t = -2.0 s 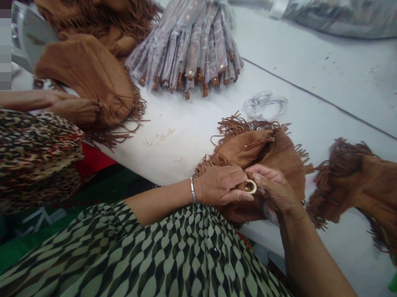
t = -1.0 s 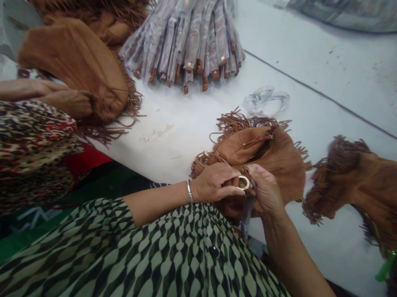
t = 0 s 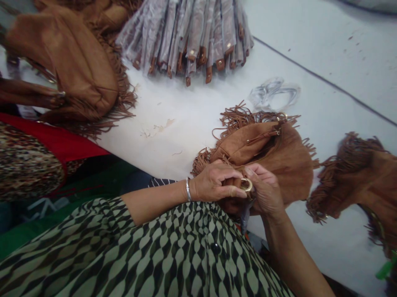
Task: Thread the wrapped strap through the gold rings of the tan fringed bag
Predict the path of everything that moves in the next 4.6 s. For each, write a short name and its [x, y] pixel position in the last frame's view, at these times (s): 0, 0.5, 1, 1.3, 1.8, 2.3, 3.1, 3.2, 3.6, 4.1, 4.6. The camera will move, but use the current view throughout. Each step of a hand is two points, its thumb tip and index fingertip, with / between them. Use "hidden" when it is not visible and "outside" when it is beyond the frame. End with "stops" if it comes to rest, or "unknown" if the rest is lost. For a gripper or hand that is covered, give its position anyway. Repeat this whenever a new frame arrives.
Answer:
tan fringed bag with gold rings: [264, 159] [263, 158] [260, 159] [258, 158] [258, 160] [259, 158] [259, 157] [259, 156] [259, 156] stops
plastic-wrapped strap: [246, 214] [244, 218] [243, 220] [245, 214] [259, 192] [257, 201] [253, 216] [251, 218] [250, 217] [248, 216] [248, 214]
left hand: [249, 197]/[242, 184] [246, 201]/[240, 190] [242, 202]/[241, 190] [238, 195]/[234, 179] [243, 194]/[235, 176] [239, 189]/[242, 169] [239, 193]/[239, 180] [239, 194]/[239, 180] [234, 195]/[238, 181] [234, 196]/[230, 190] [233, 195]/[230, 190]
right hand: [246, 169]/[247, 174] [244, 174]/[244, 180] [243, 175]/[242, 180] [260, 170]/[245, 175] [243, 182]/[245, 186] [244, 176]/[244, 179] [244, 166]/[244, 176] [244, 167]/[243, 176] [241, 168]/[242, 177] [237, 170]/[237, 177] [237, 171]/[237, 178]

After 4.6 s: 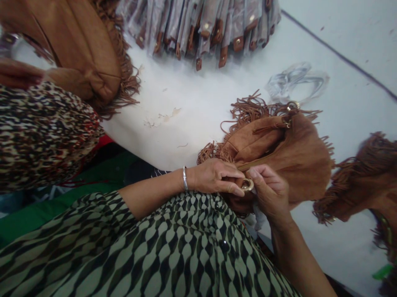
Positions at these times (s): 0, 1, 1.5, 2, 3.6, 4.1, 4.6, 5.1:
tan fringed bag with gold rings: [274, 155] [272, 153] [273, 153] [271, 154] [275, 161] [259, 166] [271, 174] [271, 184]
plastic-wrapped strap: [259, 217] [255, 210] [252, 209] [246, 211] [279, 224] [260, 139] [262, 142] [289, 161]
left hand: [244, 197]/[240, 190] [246, 195]/[244, 179] [247, 195]/[239, 186] [246, 194]/[240, 185] [247, 186]/[251, 163] [220, 122]/[223, 125] [224, 158]/[229, 136] [286, 167]/[266, 166]
right hand: [250, 170]/[249, 178] [257, 166]/[258, 176] [250, 167]/[252, 175] [250, 170]/[252, 176] [253, 174]/[256, 184] [287, 169]/[286, 163] [278, 176]/[276, 164] [321, 172]/[328, 160]

